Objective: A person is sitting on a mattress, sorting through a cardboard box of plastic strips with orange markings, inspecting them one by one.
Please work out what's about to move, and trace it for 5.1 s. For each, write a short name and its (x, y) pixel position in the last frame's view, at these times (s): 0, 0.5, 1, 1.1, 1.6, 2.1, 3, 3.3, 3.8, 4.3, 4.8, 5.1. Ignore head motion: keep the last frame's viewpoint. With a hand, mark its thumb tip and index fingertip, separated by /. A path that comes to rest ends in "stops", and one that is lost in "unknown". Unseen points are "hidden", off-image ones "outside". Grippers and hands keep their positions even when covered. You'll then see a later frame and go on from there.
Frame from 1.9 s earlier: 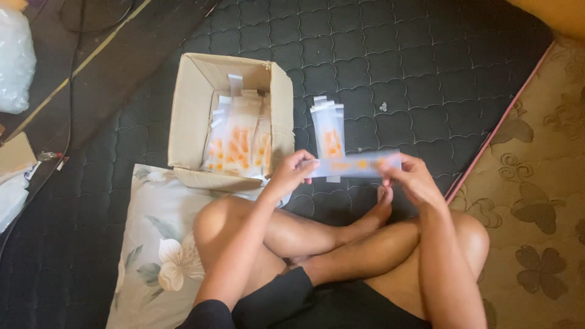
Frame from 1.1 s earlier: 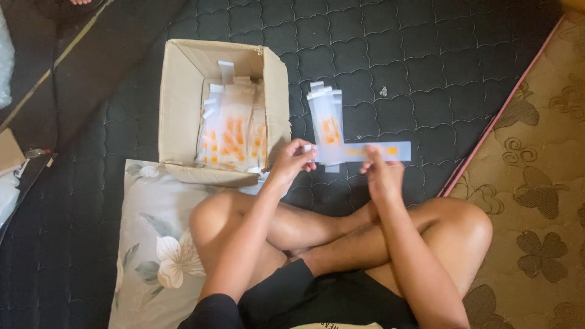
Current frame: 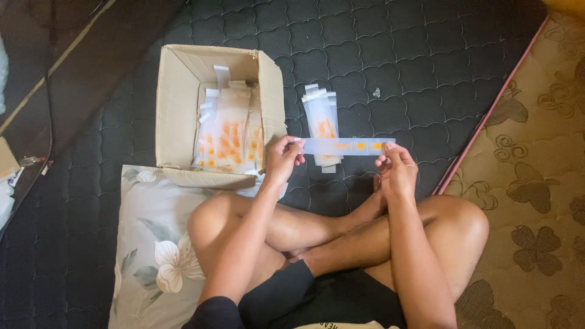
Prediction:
translucent plastic strip with orange markings: (346, 146) (346, 147) (346, 146) (346, 146) (350, 166) (332, 181) (323, 158) (323, 159) (323, 158) (323, 159) (337, 139) (367, 155)
left hand: (301, 142)/(303, 143) (300, 142)/(303, 143) (300, 143)/(302, 143) (300, 144)/(303, 143) (332, 166)/(336, 151) (333, 151)/(336, 147) (311, 116)/(309, 117) (312, 117)/(310, 117) (312, 117)/(311, 117) (312, 117)/(312, 118) (299, 124)/(298, 120) (330, 158)/(327, 156)
right hand: (389, 145)/(388, 145) (388, 145)/(389, 147) (388, 145)/(389, 145) (388, 145)/(389, 145) (365, 145)/(366, 140) (341, 155)/(347, 139) (330, 194)/(328, 184) (331, 195)/(329, 187) (329, 195)/(328, 187) (331, 196)/(329, 186) (377, 158)/(376, 154) (376, 150)/(368, 144)

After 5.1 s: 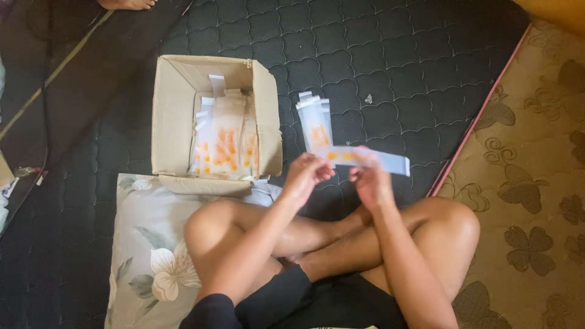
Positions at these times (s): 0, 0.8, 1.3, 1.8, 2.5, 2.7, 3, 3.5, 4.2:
translucent plastic strip with orange markings: (360, 158) (343, 156) (343, 155) (342, 156) (348, 158) (351, 166) (337, 182) (323, 160) (320, 163)
left hand: (324, 162)/(321, 160) (298, 161)/(298, 163) (296, 158)/(297, 161) (294, 158)/(295, 160) (312, 172)/(303, 174) (313, 195)/(314, 191) (329, 172)/(329, 166) (311, 137)/(313, 137) (310, 138)/(310, 138)
right hand: (369, 154)/(361, 148) (365, 154)/(367, 156) (366, 154)/(368, 156) (369, 154)/(371, 156) (376, 152)/(376, 150) (371, 152)/(369, 147) (338, 167)/(339, 164) (324, 195)/(325, 188) (322, 207)/(324, 200)

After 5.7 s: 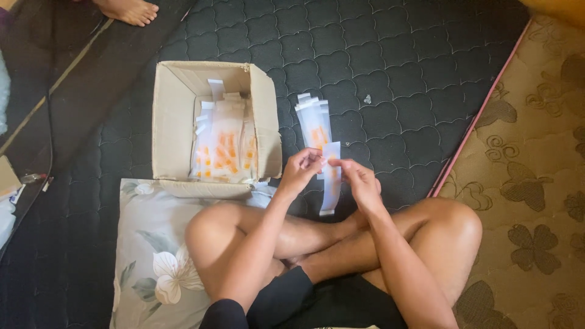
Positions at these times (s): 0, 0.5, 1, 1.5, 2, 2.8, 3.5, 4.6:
translucent plastic strip with orange markings: (332, 179) (318, 180) (316, 182) (315, 180) (339, 155) (349, 161) (338, 151) (357, 168)
left hand: (325, 163)/(325, 155) (310, 146)/(311, 147) (308, 145)/(309, 146) (307, 146)/(307, 145) (297, 156)/(295, 152) (303, 164)/(305, 162) (291, 153)/(292, 151) (318, 193)/(318, 194)
right hand: (342, 161)/(329, 161) (324, 187)/(315, 193) (325, 205)/(318, 213) (325, 204)/(318, 211) (372, 157)/(384, 149) (352, 160)/(353, 163) (371, 151)/(373, 152) (383, 149)/(384, 147)

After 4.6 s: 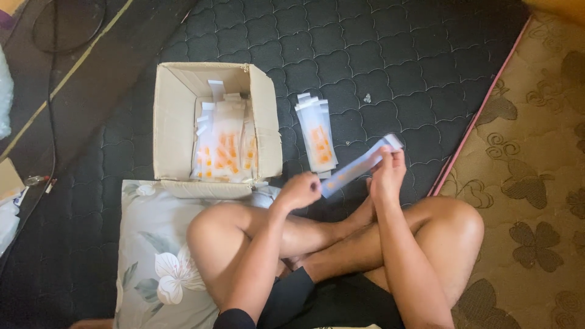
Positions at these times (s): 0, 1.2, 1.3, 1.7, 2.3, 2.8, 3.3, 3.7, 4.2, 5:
translucent plastic strip with orange markings: (357, 167) (318, 168) (317, 168) (317, 168) (316, 145) (355, 166) (326, 151) (323, 149) (354, 164) (326, 188)
left hand: (319, 193)/(319, 194) (311, 141)/(311, 138) (309, 142)/(310, 140) (311, 141)/(312, 140) (291, 134)/(291, 134) (334, 169)/(333, 167) (300, 159)/(297, 157) (298, 154)/(294, 152) (322, 184)/(320, 181) (315, 151)/(313, 155)
right hand: (383, 148)/(384, 146) (314, 205)/(313, 199) (313, 207)/(312, 200) (314, 207)/(312, 200) (343, 172)/(344, 167) (335, 169)/(336, 170) (372, 154)/(373, 152) (369, 153)/(368, 150) (393, 151)/(393, 150) (328, 175)/(333, 156)

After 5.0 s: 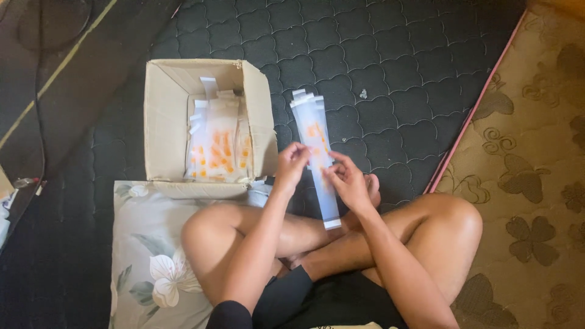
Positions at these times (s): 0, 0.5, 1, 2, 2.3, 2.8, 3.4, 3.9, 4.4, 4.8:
translucent plastic strip with orange markings: (324, 186) (312, 177) (315, 174) (336, 171) (336, 161) (318, 162) (310, 158) (315, 143) (312, 141) (307, 134)
left hand: (312, 149)/(310, 153) (305, 139)/(304, 140) (309, 132)/(309, 135) (328, 169)/(328, 168) (318, 162)/(327, 146) (306, 139)/(308, 139) (299, 133)/(300, 133) (304, 124)/(304, 123) (312, 131)/(299, 117) (291, 135)/(294, 128)
right hand: (326, 172)/(330, 153) (315, 200)/(317, 196) (318, 197)/(320, 191) (339, 168)/(338, 166) (361, 153)/(337, 153) (331, 169)/(320, 171) (323, 190)/(315, 198) (318, 177)/(318, 175) (319, 174)/(327, 167) (311, 173)/(312, 161)

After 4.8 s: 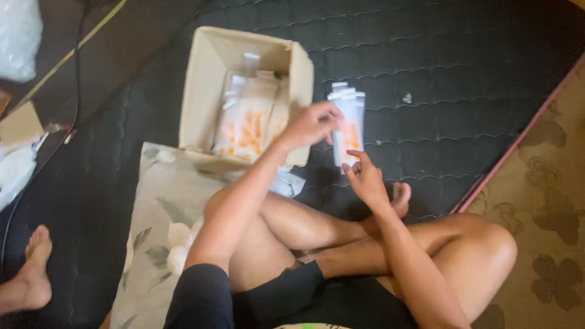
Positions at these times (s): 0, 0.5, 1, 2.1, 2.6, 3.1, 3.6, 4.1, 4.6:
translucent plastic strip with orange markings: hidden (257, 110) (256, 110) (382, 149) (381, 163) (370, 149) (366, 151) stops
left hand: (338, 124)/(342, 118) (242, 124)/(241, 109) (249, 117)/(252, 117) (343, 158)/(342, 155) (342, 159)/(341, 160) (330, 150)/(332, 150) (327, 144)/(329, 143) stops
right hand: (347, 167)/(350, 154) (252, 133)/(250, 131) (256, 127)/(261, 126) (397, 161)/(379, 152) (366, 155)/(366, 153) (402, 150)/(402, 150) (405, 155)/(405, 154) stops

